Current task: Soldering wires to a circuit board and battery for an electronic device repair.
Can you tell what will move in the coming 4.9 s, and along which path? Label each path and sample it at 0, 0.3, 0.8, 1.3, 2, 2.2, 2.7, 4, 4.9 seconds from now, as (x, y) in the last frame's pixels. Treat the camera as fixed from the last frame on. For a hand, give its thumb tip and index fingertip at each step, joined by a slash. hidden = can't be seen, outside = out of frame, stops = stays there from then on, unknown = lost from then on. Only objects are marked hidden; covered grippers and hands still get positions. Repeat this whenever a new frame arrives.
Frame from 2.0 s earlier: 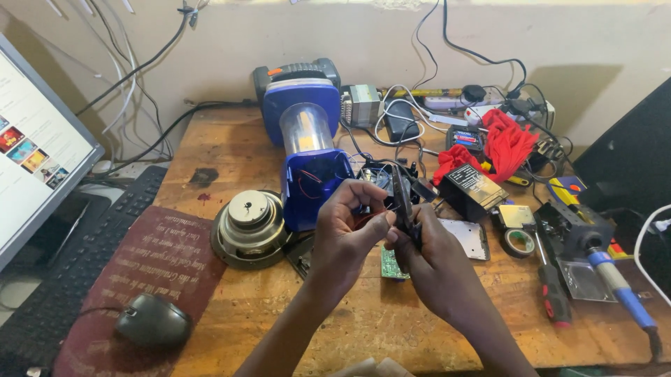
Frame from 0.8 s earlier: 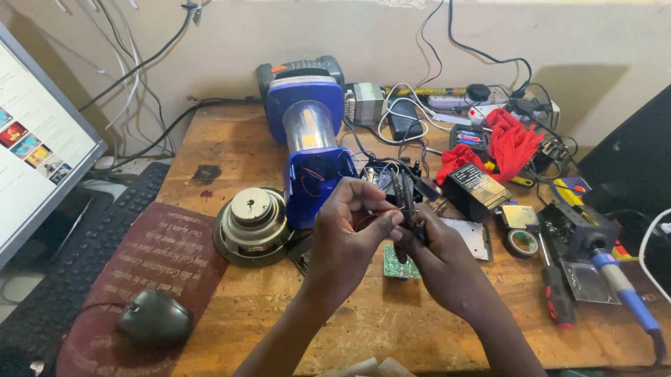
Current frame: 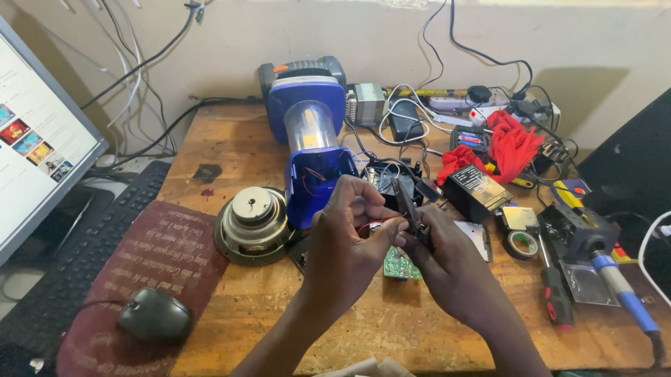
black pliers: (409, 209) (409, 211) (449, 183) (467, 231) stops
small green circuit board: (401, 263) (401, 263) (401, 263) (401, 263) (401, 263) (401, 263) (402, 261) (393, 250) (393, 250)
blue soldering iron: (621, 288) (621, 288) (621, 288) (621, 288) (621, 288) (621, 288) (621, 288) (621, 288) outside
thin red wire: (369, 225) (368, 225) (365, 217) (375, 227) (403, 235) (402, 238) (370, 231) (362, 238) (362, 243)
left hand: (404, 223)/(381, 206) (405, 223)/(379, 207) (392, 217)/(372, 198) (387, 232)/(387, 223) (409, 242)/(404, 233) (408, 244)/(405, 237) (384, 242)/(386, 240) (375, 238)/(372, 241) (376, 242)/(371, 245)
right hand: (401, 235)/(402, 237) (399, 234)/(401, 235) (429, 193)/(429, 197) (458, 245)/(480, 230) (410, 242)/(405, 233) (413, 245)/(408, 242) (413, 284)/(407, 264) (599, 274)/(588, 275) outside

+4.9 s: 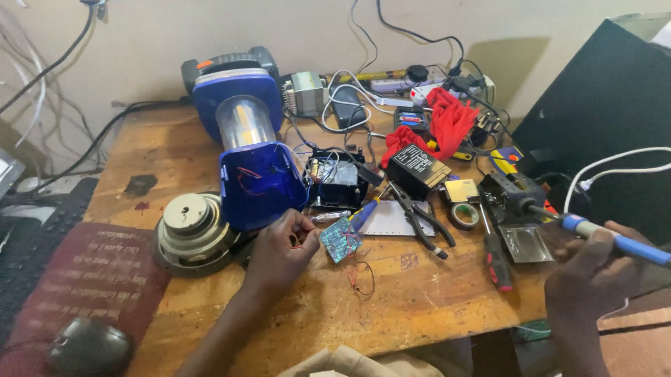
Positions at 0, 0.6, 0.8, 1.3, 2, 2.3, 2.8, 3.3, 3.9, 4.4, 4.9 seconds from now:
small green circuit board: (341, 240) (341, 240) (337, 241) (331, 244) stops
blue soldering iron: (603, 236) (392, 213) (340, 216) (342, 215) (354, 224) (377, 255) (387, 274) (382, 275) (380, 278) (382, 278) (375, 286)
thin red wire: (300, 237) (306, 246) (305, 248) (303, 253) (301, 260) (301, 261) (302, 263) (302, 265) stops
left hand: (314, 234)/(310, 238) (314, 246)/(305, 245) (318, 248)/(309, 248) (312, 247)/(305, 247) (310, 248)/(306, 245) (308, 248)/(304, 244) (309, 253)/(304, 250) (307, 255)/(304, 256) stops
right hand: (607, 236)/(607, 226) (386, 235)/(389, 223) (321, 250)/(332, 229) (333, 236)/(334, 230) (337, 250)/(348, 229) (376, 257)/(379, 246) (388, 269)/(387, 268) (382, 272)/(382, 272) (381, 278)/(378, 279) (382, 277)/(382, 276) (370, 288)/(371, 291)

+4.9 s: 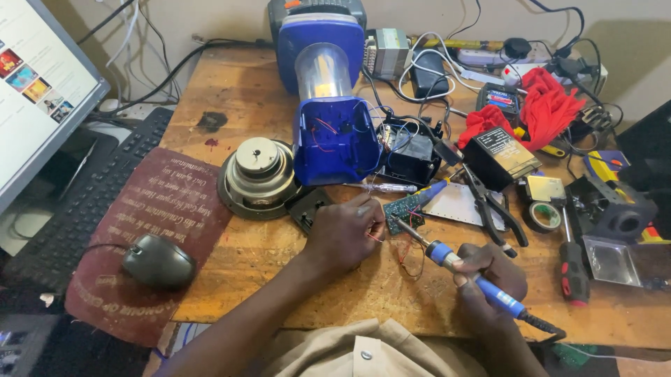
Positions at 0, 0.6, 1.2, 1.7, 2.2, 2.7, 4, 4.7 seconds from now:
blue soldering iron: (464, 270) (471, 270) (478, 266) (480, 263) (481, 262) (483, 259) (432, 192) (435, 204)
thin red wire: (374, 236) (374, 237) (375, 236) (375, 236) (375, 236) (376, 235) (356, 210) (366, 203)
left hand: (381, 226)/(377, 224) (379, 226)/(378, 223) (381, 229)/(370, 233) (382, 227)/(381, 221) (381, 226)/(381, 223) (382, 228)/(381, 221) (371, 231)/(363, 214) (367, 207)/(369, 205)
right hand: (456, 271)/(455, 275) (468, 268)/(462, 269) (474, 268)/(473, 267) (475, 266)/(478, 265) (476, 262)/(475, 261) (478, 261)/(478, 260) (416, 227)/(425, 182) (412, 239)/(425, 193)

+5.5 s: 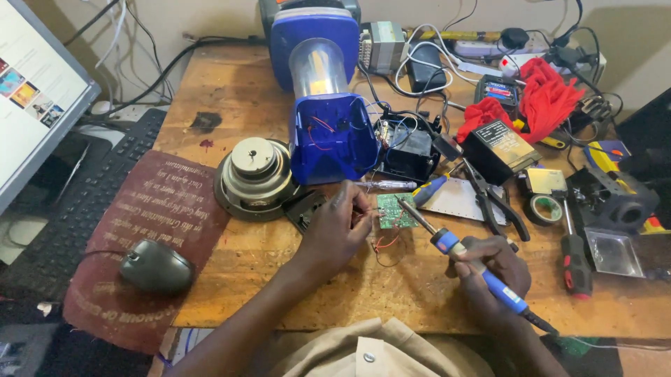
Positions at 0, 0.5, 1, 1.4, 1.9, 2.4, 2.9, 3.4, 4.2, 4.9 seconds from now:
blue soldering iron: (469, 263) (458, 264) (463, 272) (456, 270) (455, 265) (464, 271) (458, 269) (451, 273) (455, 270) (458, 270)
right hand: (458, 261)/(461, 258) (449, 264)/(450, 257) (451, 269)/(451, 265) (445, 262)/(446, 263) (445, 262)/(447, 257) (456, 266)/(456, 265) (449, 264)/(449, 261) (439, 270)/(442, 272) (446, 265)/(448, 260) (447, 262)/(448, 260)

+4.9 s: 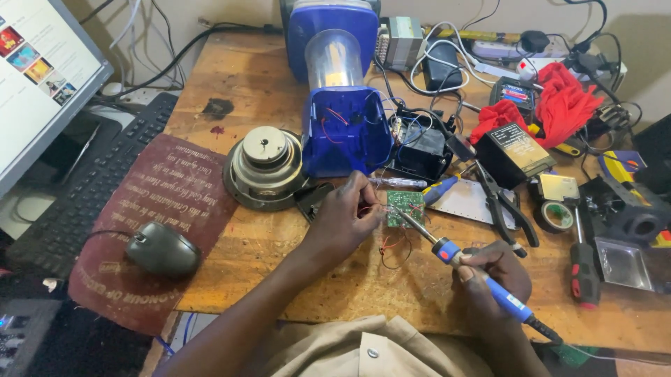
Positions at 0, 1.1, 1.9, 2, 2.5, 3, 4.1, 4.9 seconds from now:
small green circuit board: (406, 208) (406, 208) (406, 208) (406, 208) (406, 208) (406, 208) (406, 208) (423, 212)
blue soldering iron: (471, 271) (465, 274) (471, 272) (471, 272) (475, 270) (477, 267) (520, 259) outside
left hand: (380, 211)/(367, 207) (380, 210)/(367, 207) (380, 210)/(367, 210) (380, 210)/(368, 208) (382, 211)/(369, 209) (382, 211)/(371, 208) (377, 215)/(380, 202) (430, 233)/(429, 188)
right hand: (460, 262)/(461, 261) (455, 267)/(458, 269) (461, 268)/(463, 263) (461, 267)/(464, 264) (466, 265)/(469, 264) (470, 265)/(470, 263) (513, 255)/(519, 251) outside

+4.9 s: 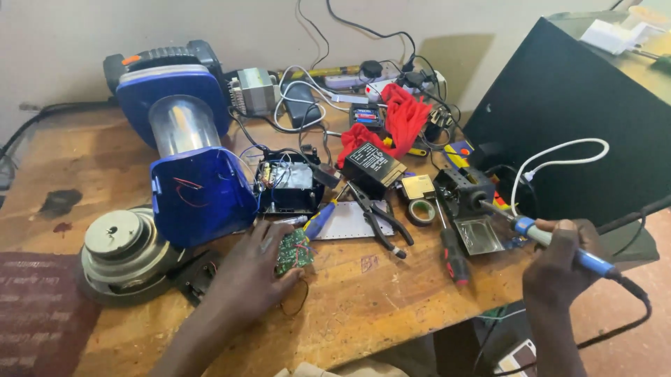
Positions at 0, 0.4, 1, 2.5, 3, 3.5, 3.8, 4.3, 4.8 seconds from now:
small green circuit board: (294, 252) (290, 252) (285, 259) (315, 240) (315, 239) (308, 242) (297, 236) (259, 204) (232, 207)
blue soldering iron: (550, 241) (497, 228) (491, 240) stops
black rectangular battery: (373, 171) (373, 171) (373, 171) (373, 171) (373, 171) (373, 171) (370, 167) (337, 233) (294, 263)
thin red wire: hidden hidden hidden (260, 243) (265, 248) (271, 254) (260, 254) (263, 263) (278, 298)
left hand: (303, 271)/(294, 227) (301, 276)/(290, 224) (261, 259)/(273, 241) (247, 258)/(248, 237) (302, 255)/(303, 235) (298, 255)/(294, 238) (287, 250)/(282, 230) (253, 224)/(247, 214) (242, 233)/(223, 231)
right hand: (569, 223)/(542, 224) (484, 221)/(481, 222) (338, 254)/(335, 241) (328, 242)/(328, 217) (330, 246)/(337, 255) (384, 215)/(382, 186) (365, 196)/(394, 157) (347, 258)/(320, 193) (314, 283)/(301, 223)

